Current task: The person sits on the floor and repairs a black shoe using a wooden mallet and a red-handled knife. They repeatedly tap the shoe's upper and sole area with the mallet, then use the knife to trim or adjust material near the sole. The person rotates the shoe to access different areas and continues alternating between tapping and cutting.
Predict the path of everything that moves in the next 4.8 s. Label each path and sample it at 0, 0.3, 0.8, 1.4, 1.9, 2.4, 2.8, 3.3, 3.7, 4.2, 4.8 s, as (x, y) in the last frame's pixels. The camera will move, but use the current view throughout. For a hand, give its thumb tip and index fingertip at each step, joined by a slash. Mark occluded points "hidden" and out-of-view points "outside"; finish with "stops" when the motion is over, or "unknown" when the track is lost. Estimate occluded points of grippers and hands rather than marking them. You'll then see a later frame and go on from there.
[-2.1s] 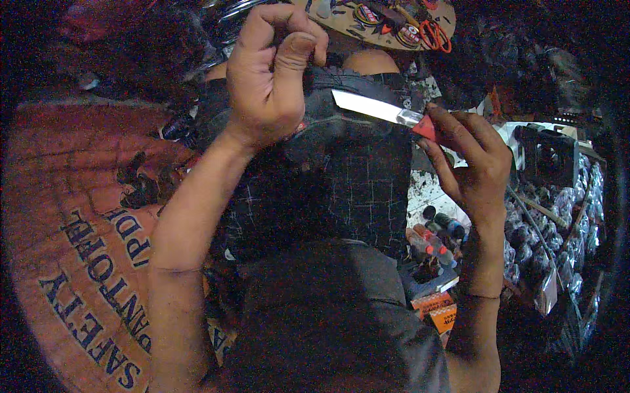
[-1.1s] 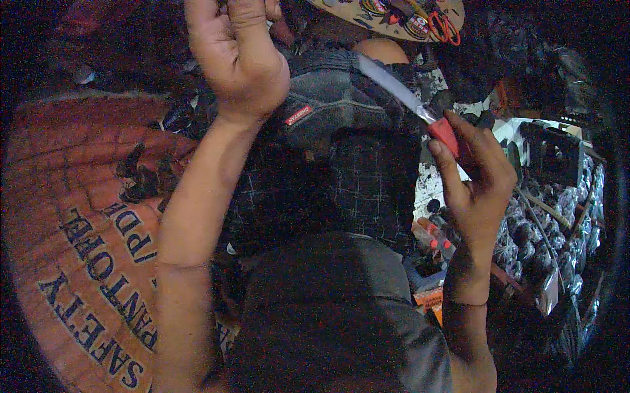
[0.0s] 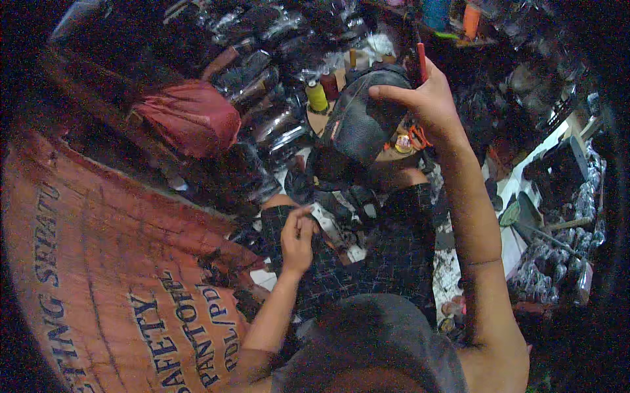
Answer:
red-handled knife: (420, 47) (412, 3) outside outside (368, 71) (367, 173) (356, 134) (355, 139) (358, 137) (360, 145) (360, 145)
black shoe with red tag: (359, 123) (351, 95) (331, 68) (315, 53) (296, 125) (271, 205) (284, 194) (284, 194) (288, 192) (290, 192) (291, 207)
left hand: (306, 218)/(306, 212) (265, 228)/(268, 239) (262, 261)/(262, 265) (249, 159)/(235, 137) (267, 148)/(280, 126) (251, 212)/(261, 198) (266, 204)/(272, 199) (269, 199)/(276, 196) (274, 198)/(281, 194) (278, 198)/(283, 191) (255, 187)/(272, 177)
right hand: (376, 92)/(389, 63) (365, 53)/(375, 24) (342, 8)/outside outside (353, 86)/(351, 93) (364, 190)/(372, 176) (358, 145)/(363, 134) (358, 150)/(361, 142) (360, 149)/(361, 140) (332, 189)/(342, 175) (319, 229)/(312, 221)

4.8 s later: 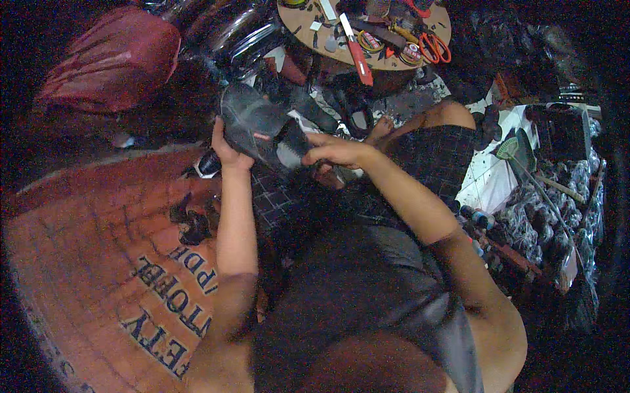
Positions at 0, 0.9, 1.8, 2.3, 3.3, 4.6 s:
black shoe with red tag: (266, 130) (251, 125) (262, 117) (300, 134) (296, 146) (326, 159)
dark insole: (314, 112) (323, 111) (342, 147) (340, 148) (330, 172) hidden
left hand: (215, 116)/(236, 96) (197, 124)/(216, 94) (215, 113)/(235, 90) (248, 127)/(266, 102) (250, 131)/(273, 110) (293, 146)/(315, 137)
right hand: (304, 156)/(294, 143) (332, 130)/(331, 116) (389, 166)/(377, 150) (343, 170)/(352, 137) (353, 188)/(344, 178) (350, 214)/(344, 206)

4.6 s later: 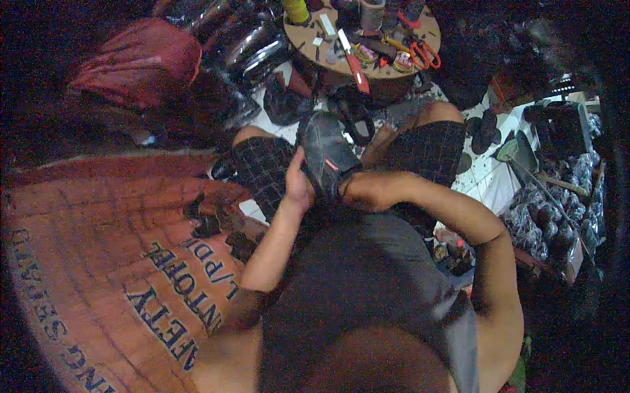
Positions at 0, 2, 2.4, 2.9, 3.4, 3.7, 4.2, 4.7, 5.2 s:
red-handled knife: (352, 61) (349, 58) (348, 54) (340, 34) stops
black shoe with red tag: (328, 157) (323, 123) (323, 123) (323, 123) (323, 123) (323, 123) (323, 123) hidden hidden
black leather shoe: (354, 116) (354, 116) (354, 116) (354, 116) (354, 116) (355, 120) (345, 120) (308, 120) (304, 102)
left hand: (298, 146)/(318, 139) (339, 69)/(312, 56) (331, 53)/(323, 48) (332, 49)/(323, 40) (336, 54)/(320, 39) (331, 62)/(311, 42) (299, 100)/(302, 105) (301, 112)/(284, 109) (316, 119)/(277, 102)
right hand: (351, 207)/(345, 201) (374, 77)/(373, 84) (368, 74)/(372, 75) (349, 49)/(356, 49) (377, 94)/(379, 93) (352, 151)/(354, 150) (345, 122)/(347, 121) (338, 143)/(335, 138) (337, 117)/(344, 112)

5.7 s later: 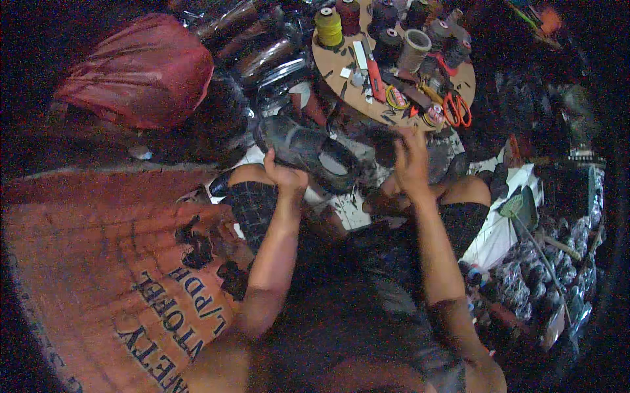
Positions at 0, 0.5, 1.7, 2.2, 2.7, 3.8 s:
black leather shoe: (307, 152) (297, 173) (328, 194) (330, 199) (331, 204) (347, 216)
dark insole: (386, 147) (342, 181) (357, 215) (356, 218) (366, 219) hidden
left hand: (270, 149)/(281, 132) (255, 157)/(273, 130) (286, 167)/(312, 148) unknown
right hand: (394, 141)/(394, 127) (342, 194)/(353, 174) (350, 234)/(359, 220) (368, 241)/(375, 233) (365, 233)/(369, 224) (365, 262)/(364, 258)

